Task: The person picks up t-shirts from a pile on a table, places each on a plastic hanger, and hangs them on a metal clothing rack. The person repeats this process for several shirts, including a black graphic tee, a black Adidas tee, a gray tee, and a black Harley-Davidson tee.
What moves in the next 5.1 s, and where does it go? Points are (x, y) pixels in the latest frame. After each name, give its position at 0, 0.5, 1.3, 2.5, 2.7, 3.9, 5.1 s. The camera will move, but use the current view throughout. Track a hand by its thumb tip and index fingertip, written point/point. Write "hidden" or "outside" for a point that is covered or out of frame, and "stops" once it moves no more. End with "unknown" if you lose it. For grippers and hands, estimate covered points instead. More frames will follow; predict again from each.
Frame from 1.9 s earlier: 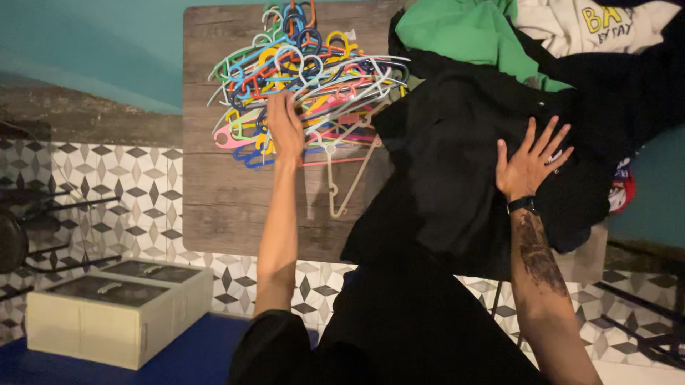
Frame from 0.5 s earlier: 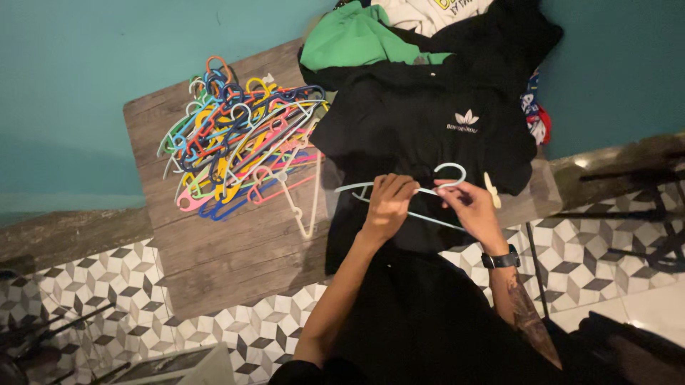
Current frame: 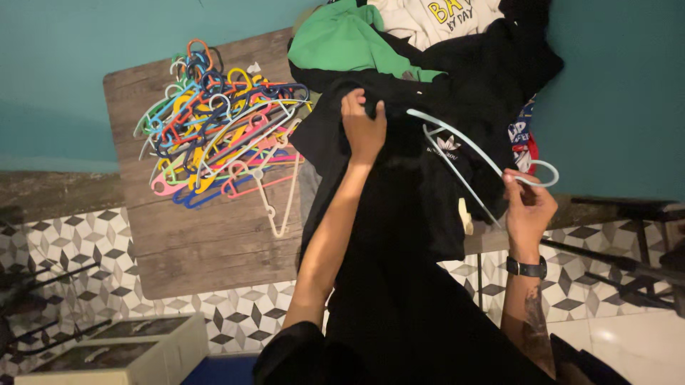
light blue plastic hanger: (479, 171) (489, 165) (488, 64) (417, 111) (424, 117) (470, 157) (462, 151)
black Adidas t-shirt: (391, 171) (383, 184) (390, 181) (417, 181) (420, 183) (427, 187) (426, 195)
left hand: (382, 101)/(364, 89) (384, 97)/(375, 94) (387, 100)/(379, 95) (364, 110)/(371, 103) (360, 117)/(371, 108) (395, 128)/(383, 120) (376, 151)/(370, 145)
right hand: (508, 176)/(509, 172) (520, 169)/(529, 164) (543, 72)/(544, 69) (455, 109)/(459, 103) (467, 121)/(470, 108) (493, 161)/(503, 155) (495, 165)/(520, 123)

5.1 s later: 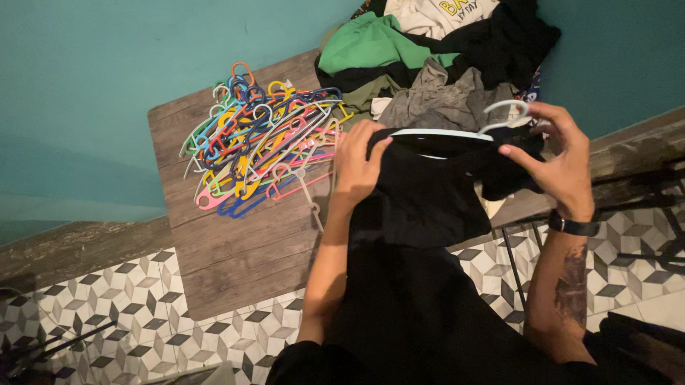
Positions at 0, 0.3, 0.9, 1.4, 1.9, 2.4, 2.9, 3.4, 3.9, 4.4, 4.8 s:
light blue plastic hanger: (471, 137) (456, 132) (450, 132) (514, 133) (617, 124) (624, 119) (641, 128) (636, 122) (611, 95) (617, 84) (653, 156)
black Adidas t-shirt: (433, 190) (429, 184) (433, 181) (467, 175) (519, 157) (546, 148) (577, 154) (587, 153) (575, 142) (593, 128) (599, 155)
left hand: (387, 139)/(382, 133) (369, 136)/(362, 133) (373, 135)/(359, 136) (432, 121)/(415, 118) (460, 100)/(464, 80) (490, 76)/(495, 70) (540, 83)/(532, 69) (544, 72)/(533, 59) (529, 39)/(513, 30) (516, 47)/(506, 34) (564, 101)/(561, 88)
right hand: (503, 151)/(527, 110) (521, 146)/(523, 126) (564, 142)/(560, 141) (560, 152)/(576, 132) (675, 157)/outside outside outside outside outside outside (674, 186)/outside

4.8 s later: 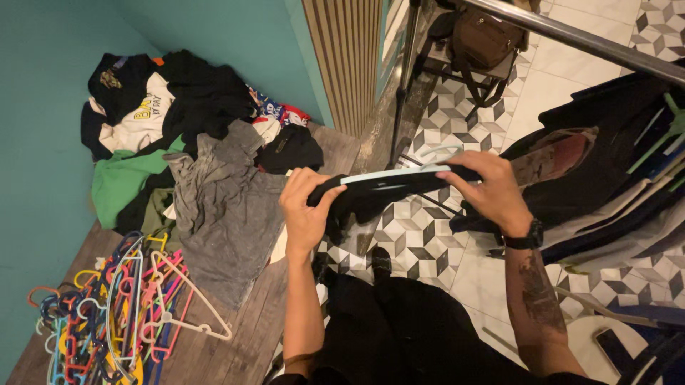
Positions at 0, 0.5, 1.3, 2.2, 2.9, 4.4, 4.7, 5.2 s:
light blue plastic hanger: (412, 172) (427, 168) (465, 136) (460, 149) (417, 159) (421, 184) (434, 179) (432, 182)
black Adidas t-shirt: (391, 192) (410, 196) (419, 175) (425, 177) (419, 190) (407, 202) (418, 204) (421, 206)
left hand: (341, 186)/(332, 181) (346, 184)/(340, 171) (312, 178)/(309, 170) (289, 176)/(266, 159) (346, 156)/(343, 152) (365, 183)/(358, 177) (355, 185)/(353, 170) (371, 185)/(373, 172)
right hand: (439, 173)/(447, 160) (460, 169)/(464, 160) (505, 143)/(514, 140) (499, 157)/(508, 155) (479, 185)/(487, 160) (455, 190)/(454, 179) (467, 186)/(468, 176) (460, 187)/(459, 176)

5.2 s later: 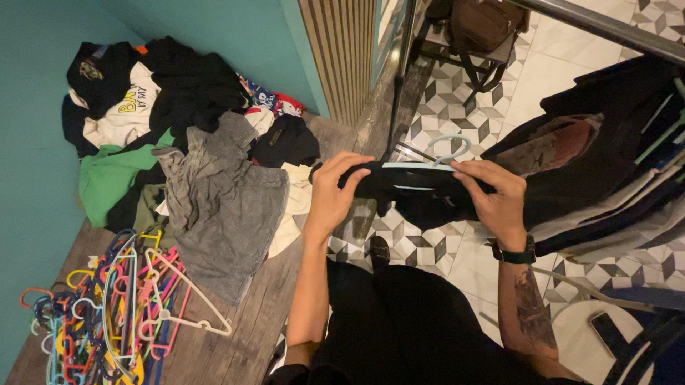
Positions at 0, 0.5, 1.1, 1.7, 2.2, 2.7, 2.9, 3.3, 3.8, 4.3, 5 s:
light blue plastic hanger: (428, 168) (410, 161) (420, 160) (474, 138) (526, 120) (441, 130) (438, 126) (415, 139) (393, 157) (437, 178) (468, 173)
black Adidas t-shirt: (417, 192) (405, 183) (402, 184) (425, 172) (456, 152) (433, 163) (432, 160) (402, 165) (378, 178) (396, 184) (436, 184)
left hand: (365, 172)/(367, 159) (346, 163)/(345, 157) (350, 163)/(348, 155) (323, 173)/(318, 167) (278, 186)/(273, 176) (376, 118)/(375, 107) (368, 119)/(363, 114) (348, 127)/(344, 121) (338, 139)/(333, 131) (320, 146)/(317, 144) (384, 129)/(377, 92)
right hand: (457, 173)/(456, 161) (482, 169)/(486, 157) (459, 166)/(462, 155) (530, 150)/(533, 147) (574, 144)/(578, 142) (491, 147)/(498, 143) (494, 157)/(507, 140) (467, 168)/(477, 151) (416, 169)/(428, 165) (460, 194)/(469, 196) (484, 194)/(493, 194)

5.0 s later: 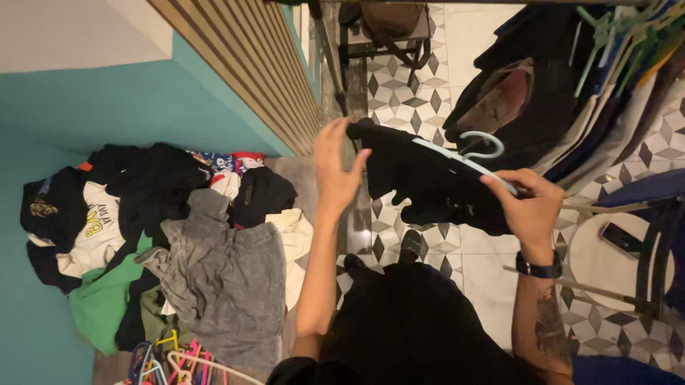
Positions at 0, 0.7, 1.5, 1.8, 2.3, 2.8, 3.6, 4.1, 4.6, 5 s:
light blue plastic hanger: (463, 161) (505, 115) (514, 98) (509, 88) (528, 75) (560, 50) (583, 34) (595, 27) stops
black Adidas t-shirt: (439, 184) (465, 158) (474, 162) (471, 165) (468, 162) (483, 133) (493, 127) (498, 94) stops
left hand: (367, 154)/(346, 124) (448, 81)/(445, 69) (492, 75)/(503, 54) (492, 67)/(503, 49) (517, 54)/(528, 28) (539, 31)/outside (568, 21)/outside (540, 96)/(536, 62) (563, 133)/(545, 107) (534, 155)/(523, 137)
right hand: (488, 175)/(497, 172) (530, 150)/(530, 133) (523, 140)/(526, 120) (513, 135)/(519, 113) (523, 119)/(537, 93) (547, 97)/(562, 71) (573, 75)/(589, 47) (577, 72)/(587, 49) (570, 81)/(576, 56) (563, 95)/(570, 58)

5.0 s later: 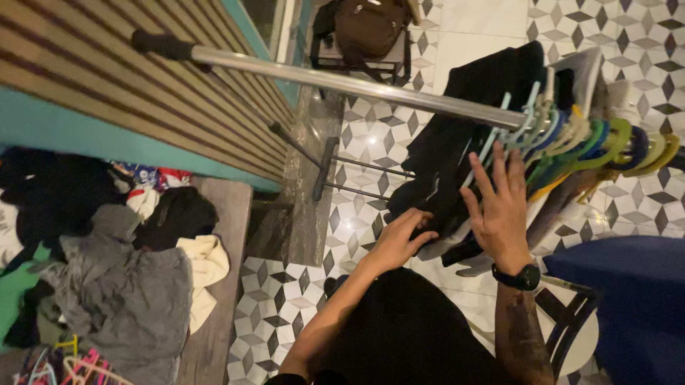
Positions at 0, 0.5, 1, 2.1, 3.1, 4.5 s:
black Adidas t-shirt: (449, 144) (460, 157) (460, 157) hidden hidden hidden
gray t-shirt: (123, 299) (123, 299) (123, 299) (123, 299) outside outside
left hand: (433, 236)/(430, 214) (353, 277)/(351, 260) (288, 340)/(275, 323) outside outside/(136, 382) outside
right hand: (463, 189)/(473, 155) (429, 238)/(457, 202) (323, 299)/(331, 255) outside/(190, 384) (177, 349)/(173, 338) (140, 332)/(134, 330)

